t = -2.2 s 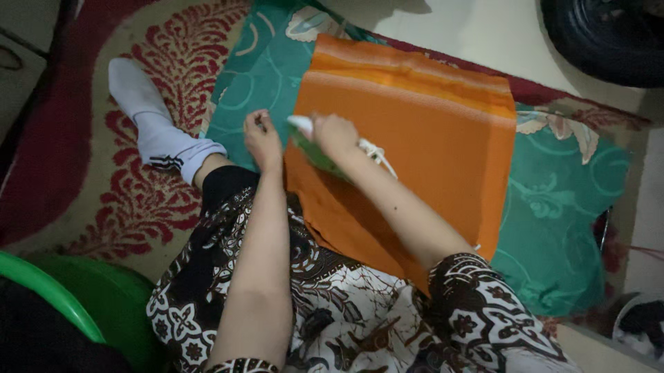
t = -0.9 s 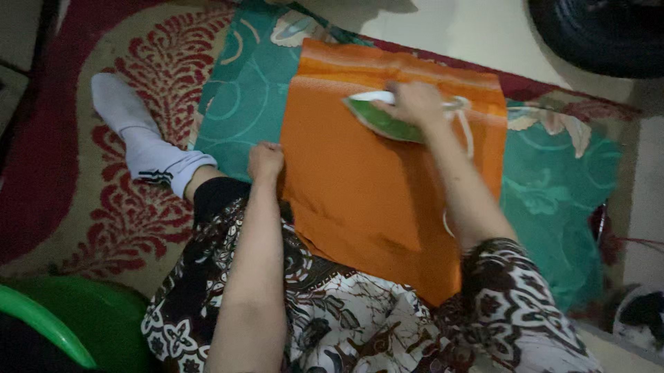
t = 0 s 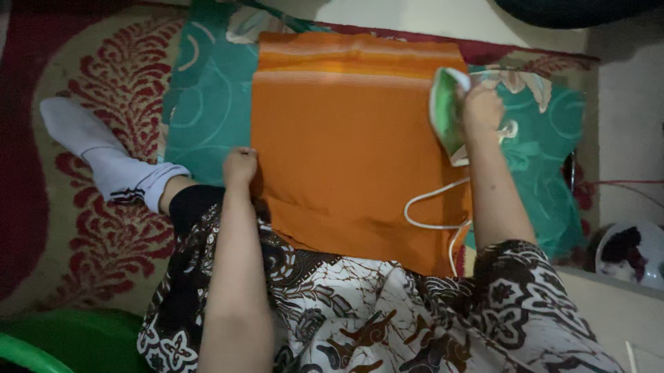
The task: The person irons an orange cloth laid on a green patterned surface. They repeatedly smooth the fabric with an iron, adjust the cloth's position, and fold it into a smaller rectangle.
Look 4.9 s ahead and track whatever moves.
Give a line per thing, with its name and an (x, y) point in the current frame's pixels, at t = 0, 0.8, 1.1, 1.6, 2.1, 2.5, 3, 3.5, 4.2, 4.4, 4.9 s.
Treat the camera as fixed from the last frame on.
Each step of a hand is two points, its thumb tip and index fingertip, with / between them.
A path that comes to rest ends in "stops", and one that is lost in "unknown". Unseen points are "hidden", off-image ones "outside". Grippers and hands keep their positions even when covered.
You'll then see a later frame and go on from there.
orange striped cloth: (358, 153) (358, 143) (354, 137) (356, 135) (359, 133) (357, 134) (366, 136) (372, 138) (362, 140) (360, 140) (365, 136)
green and white iron: (452, 114) (475, 142) (463, 104) (492, 173) (554, 113) (532, 119) (523, 123) stops
left hand: (253, 151)/(250, 153) (255, 150)/(247, 150) (258, 152)/(252, 153) (261, 153)/(252, 150) (263, 153)/(252, 147) (262, 157)/(252, 151) (270, 195)/(279, 177) (278, 188)/(291, 176) (267, 173)/(263, 161) (267, 176)/(267, 162) (269, 179)/(274, 165)
right hand: (457, 88)/(472, 82) (479, 118)/(494, 117) (468, 72)/(484, 78) (494, 151)/(513, 150) (556, 126)/(571, 118) (522, 137)/(540, 128) (507, 148)/(548, 144) (355, 222)/(362, 186) (410, 225)/(417, 198) (354, 238)/(366, 198) (356, 189)/(361, 183)

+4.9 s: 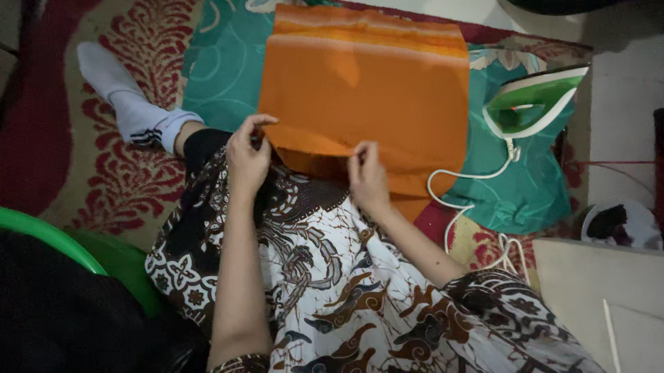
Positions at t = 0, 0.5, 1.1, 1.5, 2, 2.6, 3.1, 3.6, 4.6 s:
orange striped cloth: (365, 104) (361, 105) (361, 101) (362, 99) (359, 99) (339, 105) (336, 154) (336, 154) (340, 160)
green and white iron: (530, 104) (530, 104) (530, 104) (530, 104) (530, 104) (530, 104) (530, 104) (520, 99) (438, 82)
left hand: (265, 136)/(270, 121) (269, 131)/(272, 119) (313, 128)/(310, 119) (282, 112)/(276, 101) (273, 105)/(267, 100) (208, 139)/(206, 135) (133, 160)/(152, 162) (307, 135)/(305, 129) (297, 160)/(281, 116)
right hand: (352, 155)/(357, 149) (338, 173)/(362, 137) (321, 153)/(345, 122) (359, 159)/(365, 147) (357, 179)/(362, 169) (415, 191)/(416, 181) (428, 177)/(424, 166) (514, 117)/(529, 112) (439, 62)/(452, 52)

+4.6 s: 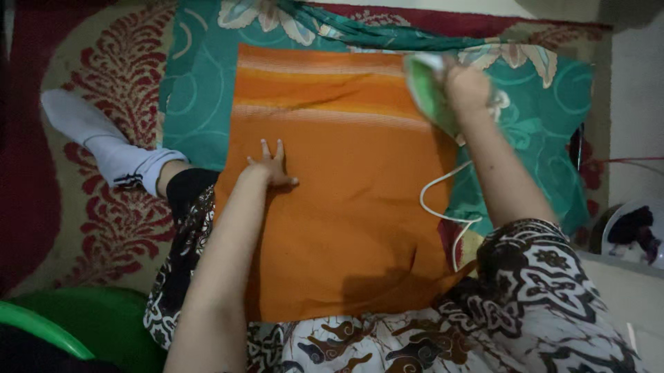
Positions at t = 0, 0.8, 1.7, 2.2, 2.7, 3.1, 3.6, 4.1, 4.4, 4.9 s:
orange striped cloth: (340, 181) (344, 181) (351, 187) (352, 185) (340, 199) (347, 200) (345, 199) (344, 196) (349, 190) (347, 195)
green and white iron: (436, 95) (457, 95) (364, 72) (406, 128) (353, 162) (289, 88) (255, 145) (356, 84) (454, 104) (364, 87)
left hand: (297, 185)/(277, 141) (291, 175)/(274, 132) (280, 165)/(262, 135) (275, 162)/(259, 134) (241, 154)/(223, 151) (239, 160)/(231, 167) (236, 163)/(228, 169) (235, 161)/(228, 168) (232, 159)/(227, 167) (232, 155)/(230, 156)
right hand: (435, 75)/(448, 63) (464, 64)/(489, 59) (355, 47)/(363, 29) (407, 112)/(415, 93) (358, 151)/(354, 127) (283, 67)/(288, 50) (259, 138)/(255, 120) (354, 64)/(362, 47) (456, 86)/(469, 67) (352, 72)/(370, 56)

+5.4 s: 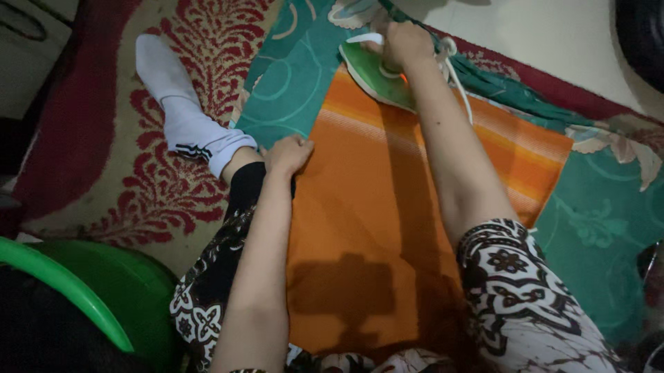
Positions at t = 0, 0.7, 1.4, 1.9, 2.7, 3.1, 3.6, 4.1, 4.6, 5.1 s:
orange striped cloth: (399, 218) (396, 214) (403, 200) (408, 188) (400, 178) (405, 177) (404, 181) stops
green and white iron: (382, 73) (357, 117) (530, 205) (439, 166) (536, 182) (551, 149) (440, 157) (465, 189) (478, 176) (496, 122)
left hand: (309, 143)/(304, 145) (303, 141)/(294, 140) (314, 147)/(306, 146) (384, 171)/(376, 133) (388, 181)/(382, 159) (392, 179)/(383, 162) (380, 181)/(366, 172) (384, 180)/(370, 173) (389, 181)/(376, 171) (389, 180)/(378, 170)
right hand: (365, 47)/(390, 35) (342, 91)/(360, 82) (536, 183)/(553, 185) (430, 156)/(448, 147) (545, 163)/(564, 167) (556, 122)/(577, 124) (427, 146)/(439, 133) (460, 180)/(473, 166) (474, 160)/(489, 149) (502, 96)/(518, 95)

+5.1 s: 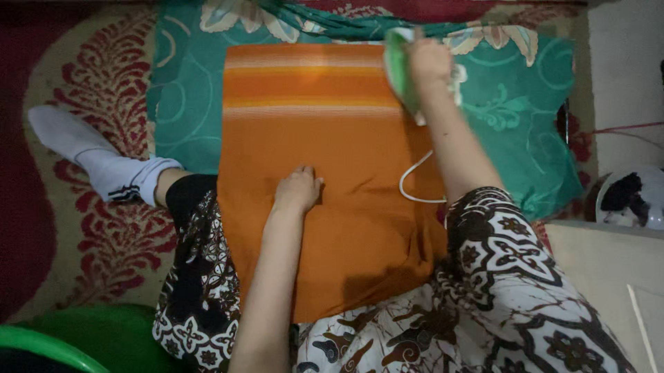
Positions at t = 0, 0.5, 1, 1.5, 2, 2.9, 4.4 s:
orange striped cloth: (332, 176) (331, 173) (332, 172) (331, 166) (330, 167) (336, 159) (327, 168)
green and white iron: (407, 75) (446, 104) (434, 111) (382, 159) (500, 170) (507, 110) (507, 110)
left hand: (321, 179)/(308, 172) (321, 180)/(309, 169) (321, 178)/(309, 170) (321, 178)/(310, 171) (321, 178)/(310, 171) (320, 179)/(307, 172) (223, 243)/(223, 233)
right hand: (402, 45)/(418, 38) (449, 78)/(467, 75) (426, 88)/(441, 77) (369, 146)/(382, 132) (497, 143)/(519, 143) (517, 137)/(543, 131) (449, 174)/(442, 162)

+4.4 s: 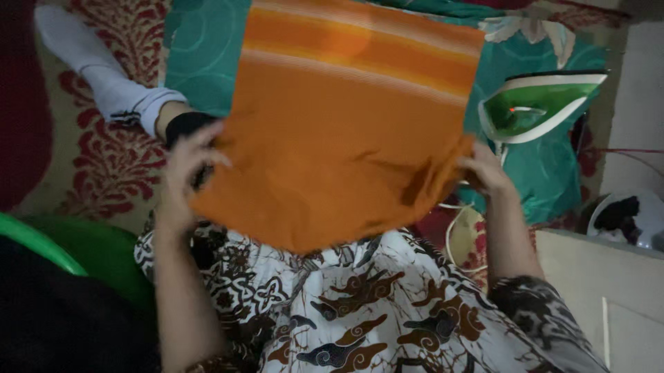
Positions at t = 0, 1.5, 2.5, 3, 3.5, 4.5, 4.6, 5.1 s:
orange striped cloth: (337, 126) (346, 59) (291, 78) (306, 72) outside (339, 74) (340, 73) (337, 50)
left hand: (221, 174)/(223, 163) (235, 42)/(232, 28) (121, 48)/(135, 55) outside outside (230, 84)/(215, 73) (229, 78)/(216, 63) (202, 29)/outside
right hand: (458, 161)/(453, 148) (444, 90)/(448, 92) (392, 123)/(394, 100) (510, 47)/(504, 50) outside (435, 135)/(441, 136) (432, 120)/(461, 104) (456, 69)/(467, 31)

